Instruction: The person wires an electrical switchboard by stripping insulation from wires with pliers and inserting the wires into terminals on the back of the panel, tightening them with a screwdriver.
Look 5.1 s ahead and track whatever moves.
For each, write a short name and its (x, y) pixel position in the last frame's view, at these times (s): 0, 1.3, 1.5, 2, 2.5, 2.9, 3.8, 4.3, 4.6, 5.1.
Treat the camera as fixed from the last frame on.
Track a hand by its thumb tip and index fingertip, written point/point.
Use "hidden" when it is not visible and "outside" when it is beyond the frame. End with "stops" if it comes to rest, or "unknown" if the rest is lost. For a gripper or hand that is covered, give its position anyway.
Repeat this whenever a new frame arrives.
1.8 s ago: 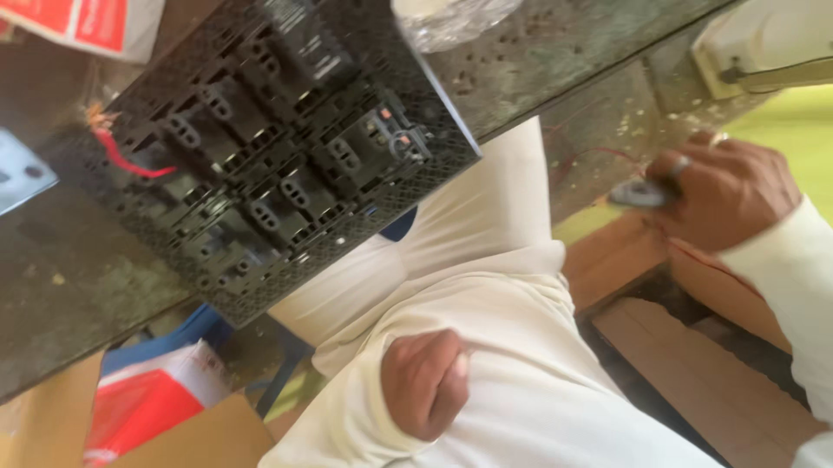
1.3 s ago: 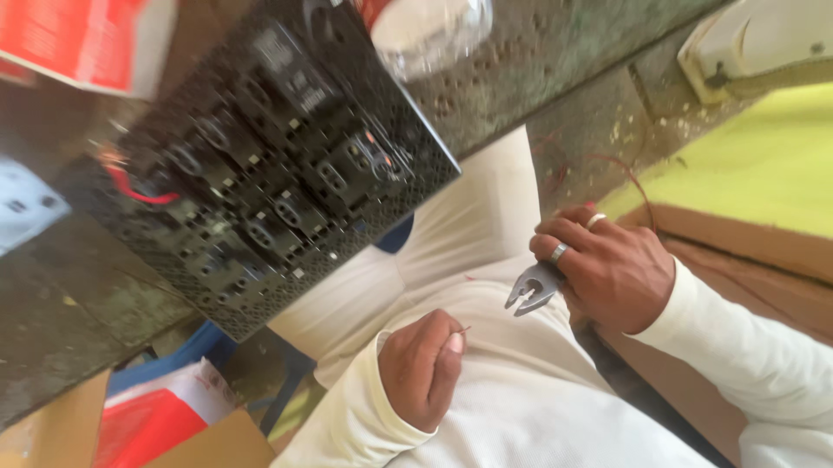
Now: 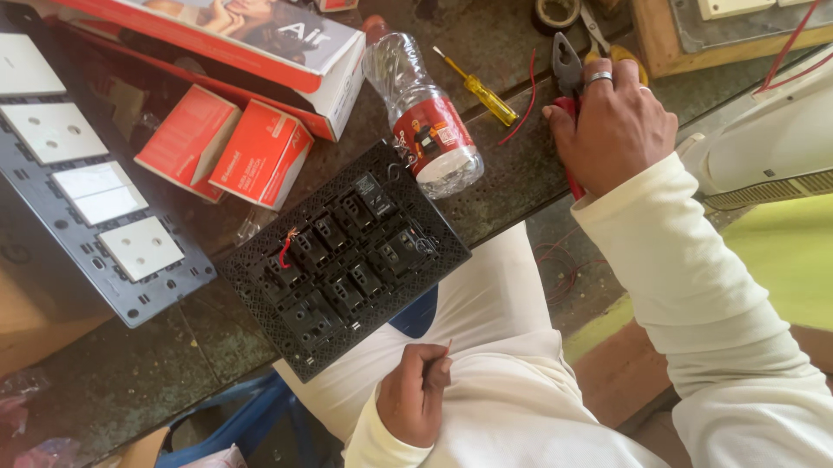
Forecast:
short red wire piece: (448, 347) (446, 351) (451, 355) (449, 352) (457, 362) (453, 359) (429, 348) hidden hidden hidden
red jumper wire with copper end: (282, 255) (282, 255) (282, 255) (282, 255) (282, 255) (282, 255) (282, 255) (288, 271) (291, 280) (296, 293)
left hand: (443, 363)/(440, 353) (434, 363)/(436, 354) (436, 365)/(441, 355) (436, 366)/(438, 354) (435, 365)/(437, 354) (433, 363)/(437, 350) (415, 360)/(403, 354) (328, 285)/(284, 253) (304, 319)/(291, 295) (266, 360)/(253, 355)
right hand: (549, 110)/(595, 70) (460, 347)/(458, 337) (467, 352)/(465, 344) (461, 347)/(460, 338) (474, 369)/(470, 348) (471, 358)/(471, 350) (454, 341)/(443, 340) (450, 310)/(441, 312) (359, 354)/(354, 344) (310, 361)/(293, 347)

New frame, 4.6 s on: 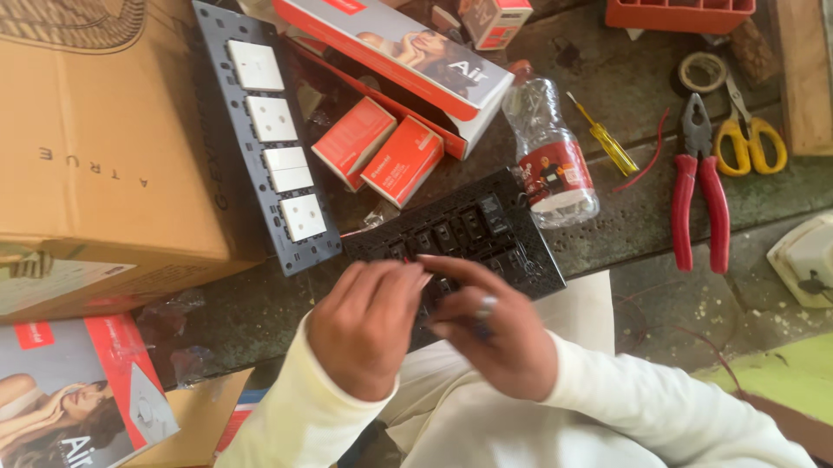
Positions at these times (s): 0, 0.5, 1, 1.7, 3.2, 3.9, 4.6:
short red wire piece: hidden hidden hidden (400, 315) (401, 320) (415, 345) (415, 337)
red jumper wire with copper end: (402, 255) (405, 267) (398, 264) (398, 279) (408, 269) stops
left hand: (415, 289)/(414, 266) (368, 315)/(361, 308) (366, 320)/(369, 298) (385, 326)/(383, 311) (375, 327)/(386, 308) (379, 326)/(384, 303) (377, 324)/(386, 313)
right hand: (445, 332)/(444, 322) (401, 326)/(394, 310) (401, 319)/(396, 307) (414, 323)/(411, 313) (410, 311)/(388, 310) (403, 320)/(399, 321) (408, 318)/(400, 321)

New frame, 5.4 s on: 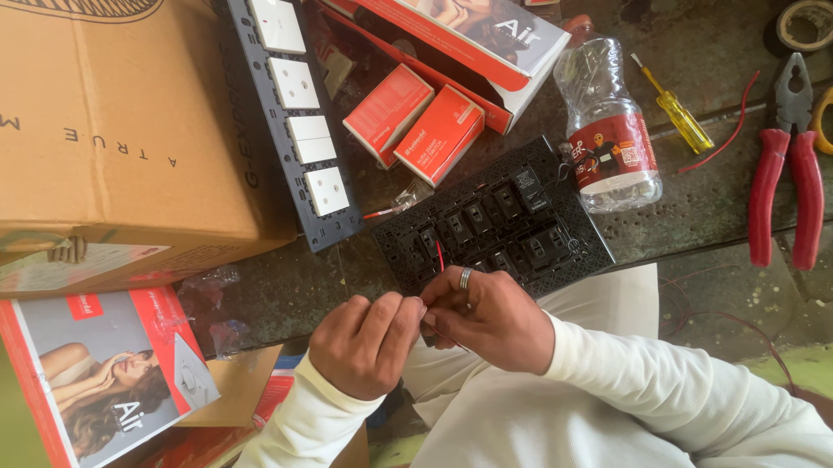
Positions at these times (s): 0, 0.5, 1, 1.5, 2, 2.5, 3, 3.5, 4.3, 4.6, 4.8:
short red wire piece: (440, 334) (425, 313) (427, 316) (432, 323) (446, 329) (450, 292) (453, 303) (454, 298) (468, 297) (471, 293) (474, 292)
red jumper wire with copper end: (441, 260) (439, 264) (437, 266) (442, 271) (438, 281) (440, 281) (442, 282) (441, 277) (449, 274) stops
left hand: (413, 308)/(410, 297) (394, 316)/(402, 295) (403, 325)/(412, 305) (414, 319)/(413, 303) (410, 320)/(412, 310) (418, 328)/(422, 316) (414, 333)/(420, 319) (420, 323)/(419, 302) (428, 326)/(430, 311) (433, 326)/(436, 303) (440, 314)/(438, 305)
right hand: (435, 317)/(428, 308) (439, 318)/(431, 313) (437, 323)/(430, 318) (444, 324)/(437, 319) (453, 322)/(437, 295) (446, 324)/(447, 316) (447, 328)/(444, 318) (451, 316)/(450, 310) (458, 318)/(457, 308) (462, 318)/(459, 310) (463, 311)/(459, 303)

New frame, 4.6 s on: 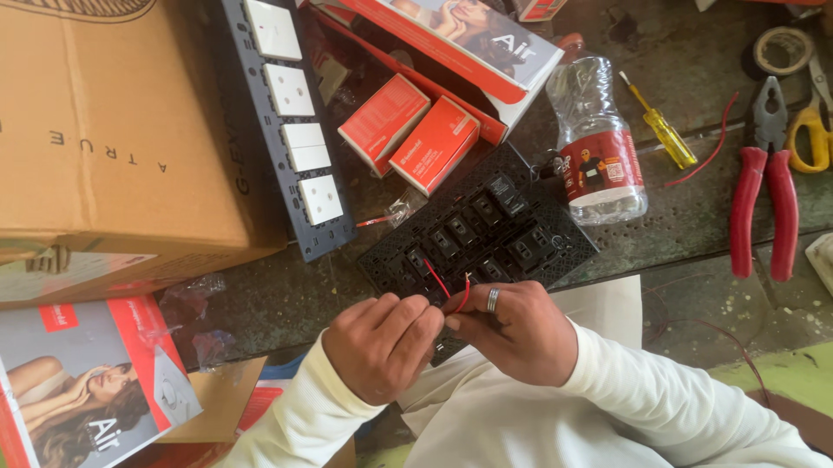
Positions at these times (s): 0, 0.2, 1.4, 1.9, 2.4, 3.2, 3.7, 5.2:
short red wire piece: (465, 298) (468, 297) (454, 288) (438, 305) (460, 308) (454, 303) (452, 302) (455, 308)
red jumper wire with copper end: (439, 279) (442, 278) (432, 265) (422, 275) stops
black switchboard panel: (478, 246) (478, 246) (481, 250) (473, 256) (459, 247) stops
yellow screwdriver: (659, 124) (659, 124) (659, 124) (654, 115) (504, 232) (420, 222) (418, 226) (437, 234)
left hand: (427, 330)/(431, 307) (434, 318)/(432, 309) (428, 289)/(432, 281) (408, 307)/(413, 295) (439, 315)/(430, 306) (445, 318)/(427, 299) (442, 318)/(425, 300) (443, 319)/(429, 307)
right hand: (455, 322)/(453, 315) (456, 316)/(453, 307) (689, 188)/(692, 179) (669, 135)/(686, 128) (562, 237)/(552, 205) (462, 245)/(447, 218) (445, 246)/(465, 230) (474, 271)/(437, 234)

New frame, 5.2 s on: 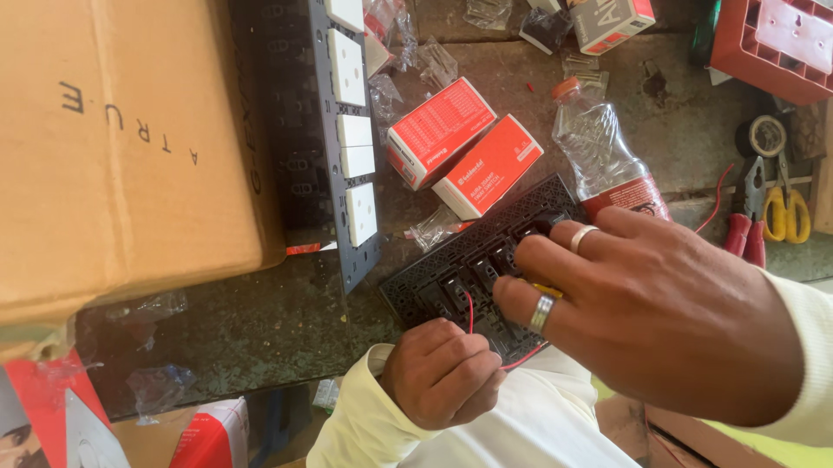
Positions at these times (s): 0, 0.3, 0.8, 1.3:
black switchboard panel: (495, 279) (484, 275) (473, 268) (477, 272)
yellow screwdriver: (547, 291) (542, 282) (498, 304) hidden
right hand: (571, 334)/(530, 284) (552, 326)/(516, 270) (501, 312)/(514, 285) (534, 323)/(517, 284)

